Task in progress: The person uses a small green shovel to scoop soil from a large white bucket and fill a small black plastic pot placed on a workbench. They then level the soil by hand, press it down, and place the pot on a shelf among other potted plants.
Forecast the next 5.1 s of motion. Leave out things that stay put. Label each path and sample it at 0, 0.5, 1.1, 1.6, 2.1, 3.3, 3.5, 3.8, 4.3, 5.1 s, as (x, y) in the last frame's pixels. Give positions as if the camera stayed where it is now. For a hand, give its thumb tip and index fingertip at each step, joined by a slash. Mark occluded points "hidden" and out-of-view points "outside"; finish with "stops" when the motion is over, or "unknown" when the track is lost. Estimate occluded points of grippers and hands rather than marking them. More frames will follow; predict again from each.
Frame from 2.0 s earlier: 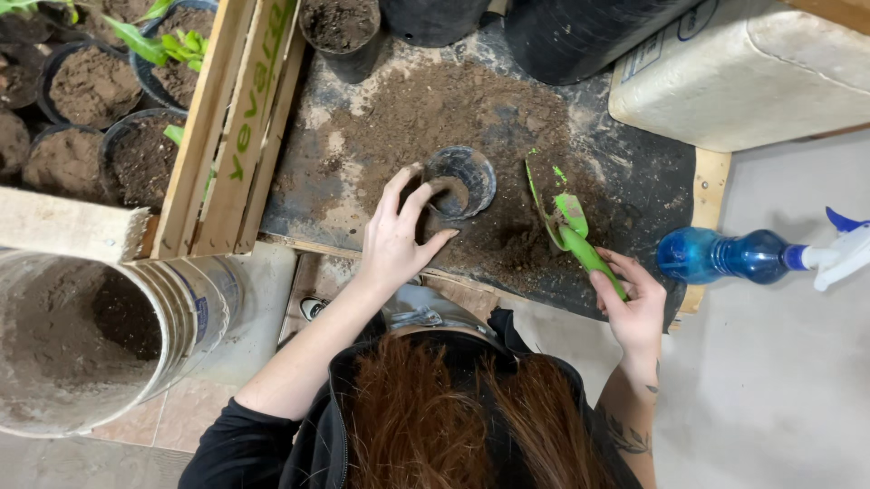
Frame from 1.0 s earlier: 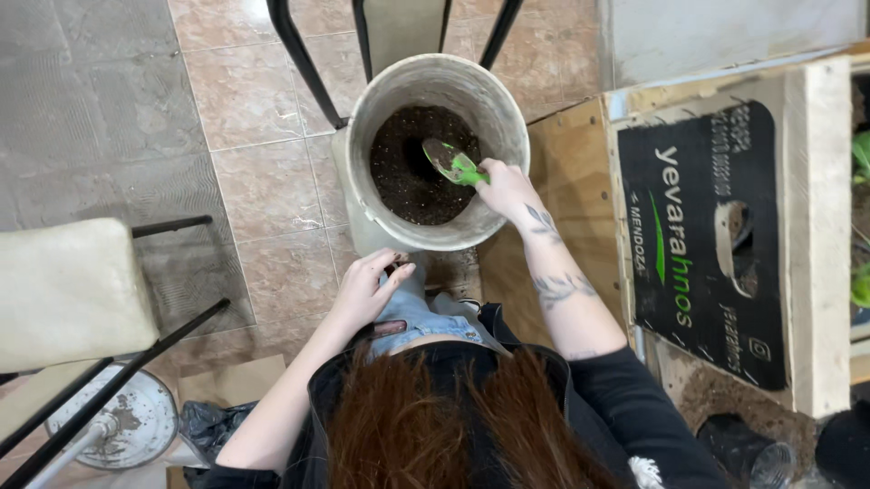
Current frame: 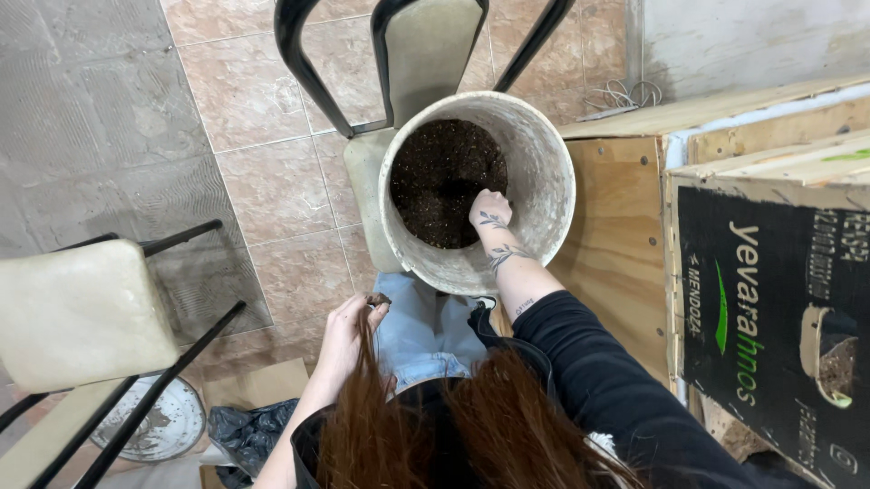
small green shovel: hidden hidden (484, 185) (475, 178) (477, 178) (551, 256) (607, 311) outside outside outside
left hand: (386, 307)/(380, 312) (374, 307)/(369, 315) (380, 302)/(374, 310) (377, 309)/(370, 319) (377, 306)/(374, 314) (431, 318)/(434, 317) (485, 324)/(488, 321) (572, 353)/(577, 348) outside outside/(831, 477)
right hand: (485, 203)/(487, 206) (491, 214)/(495, 217) (486, 192)/(495, 199) (470, 179)/(478, 180) (479, 190)/(481, 189) (584, 294)/(573, 269) (647, 361)/(631, 323) outside outside outside

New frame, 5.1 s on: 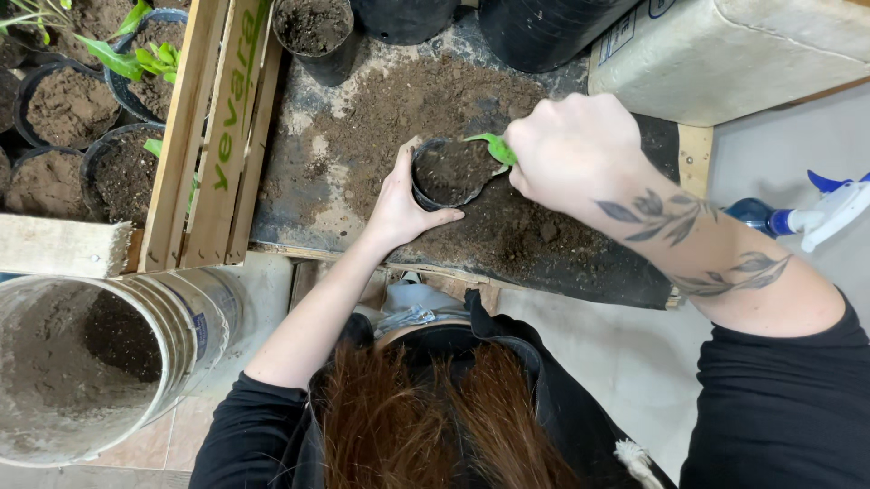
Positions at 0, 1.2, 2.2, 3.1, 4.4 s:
small green shovel: (498, 149) (529, 53) (115, 334) (146, 327) outside
small black plastic pot: (447, 175) (381, 208) stops
left hand: (463, 214)/(423, 137) (281, 324)/(275, 295) outside outside/(135, 486) (131, 392)/(129, 372)
right hand: (518, 168)/(547, 164) (579, 137)/(554, 105) (109, 333)/(131, 319) (163, 327)/(165, 311) outside

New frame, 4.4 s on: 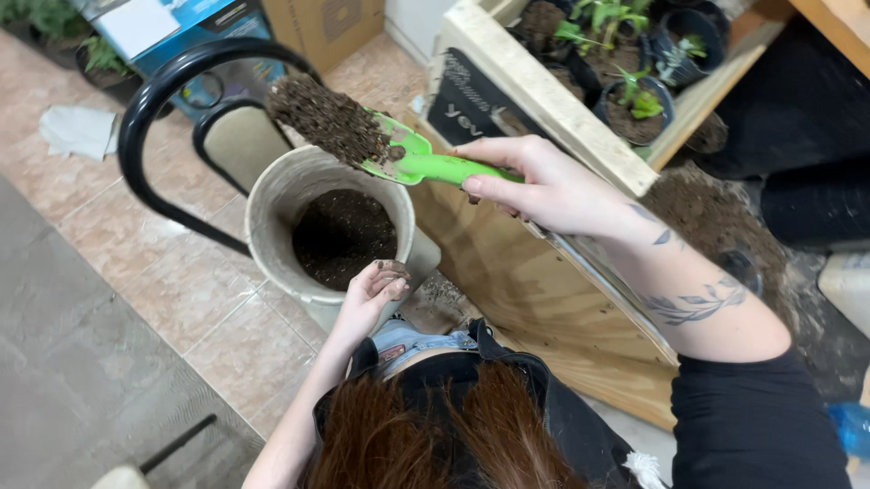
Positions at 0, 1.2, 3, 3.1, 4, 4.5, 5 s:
small green shovel: (401, 153) (833, 300) (701, 147) (462, 164) (347, 229) (341, 232) (332, 224)
small black plastic pot: (738, 269) (749, 278) (714, 277) stops
left hand: (403, 281)/(404, 267) (711, 311)/(722, 242) (439, 303)/(427, 278) (392, 318)/(378, 298) (308, 363)/(292, 353) (311, 384)/(297, 371) (318, 359)/(305, 348)
right hand: (467, 179)/(443, 152) (869, 335)/(867, 320) (760, 261)/(742, 250) (526, 222)/(517, 167) (351, 229)/(363, 228) (346, 246)/(354, 243) (351, 234)/(347, 225)

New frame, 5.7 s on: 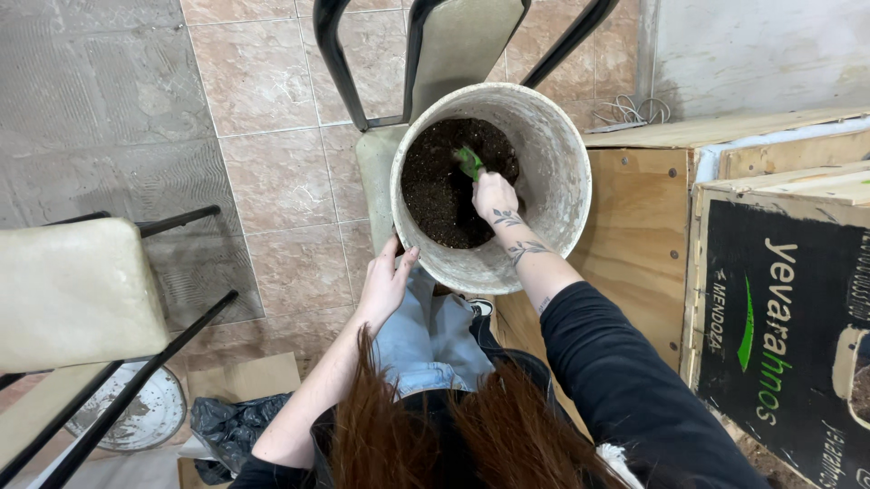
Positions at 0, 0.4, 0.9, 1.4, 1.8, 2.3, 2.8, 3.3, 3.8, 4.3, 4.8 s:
small green shovel: (469, 162) (444, 197) (452, 192) (525, 216) (659, 303) outside outside outside outside outside outside
left hand: (417, 242)/(412, 236) (417, 246)/(407, 235) (415, 248)/(408, 241) (405, 253)/(388, 239) (466, 268)/(469, 260) (597, 398)/(592, 392) outside outside outside outside outside
right hand: (475, 185)/(480, 177) (444, 208)/(446, 207) (457, 205)/(459, 199) (542, 243)/(531, 228) (693, 360)/(663, 322) outside outside outside outside outside outside

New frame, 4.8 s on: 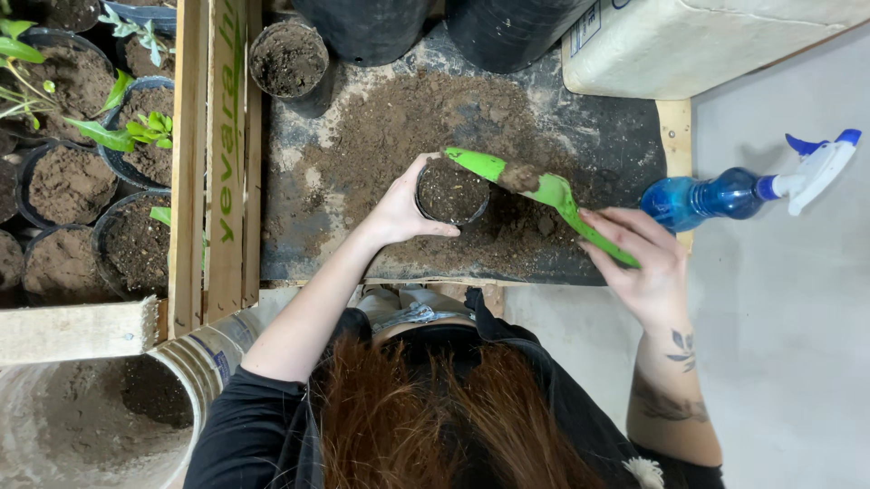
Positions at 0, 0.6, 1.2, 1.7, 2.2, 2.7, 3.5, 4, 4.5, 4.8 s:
small green shovel: (544, 190) (531, 214) (543, 213) (532, 190) (535, 204) (569, 218) (534, 207) (542, 208) (527, 216) (516, 230)
small black plastic pot: (453, 190) (450, 193) (452, 195) (450, 195) (453, 193) (456, 210) (451, 196) stops
left hand: (459, 236)/(450, 155) (460, 235)/(440, 158) (463, 231)/(442, 163) (456, 240)/(440, 165) (466, 229)/(436, 158) (446, 256)/(433, 168) (453, 239)/(445, 160) (454, 237)/(449, 160) stops
right hand: (580, 240)/(580, 218) (582, 244)/(573, 245) (596, 233)/(583, 228) (579, 221)/(569, 213) (577, 243)/(570, 235) (594, 268)/(601, 251) (580, 240)/(569, 236) (588, 245)/(579, 241) (578, 250)/(565, 245) (568, 266)/(559, 262)

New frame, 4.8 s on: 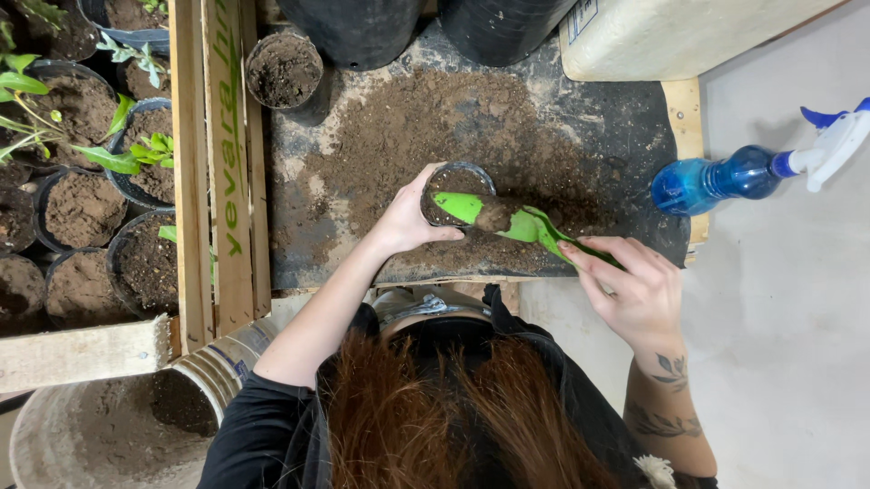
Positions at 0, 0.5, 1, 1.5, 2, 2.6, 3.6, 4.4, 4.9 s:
small green shovel: (525, 225) (525, 234) (574, 208) (551, 223) (558, 226) (533, 210) (567, 151) (590, 160) (590, 160)
small black plastic pot: (458, 196) (459, 194) (463, 198) (475, 207) (476, 205) (452, 184) (455, 174) (773, 110) (775, 124)
left hand: (463, 238)/(456, 161) (465, 236)/(457, 163) (493, 233)/(425, 172) (478, 255)/(463, 175) (476, 243)/(457, 171) (467, 215)/(427, 151) (474, 211)/(436, 139) (787, 3)/outside outside
right hand: (581, 259)/(571, 256) (587, 265)/(573, 264) (633, 240)/(614, 239) (606, 265)/(590, 258) (612, 264)/(600, 260) (585, 249)/(576, 241) (569, 204)/(588, 187) (681, 129)/(773, 88) (702, 141)/(804, 109)

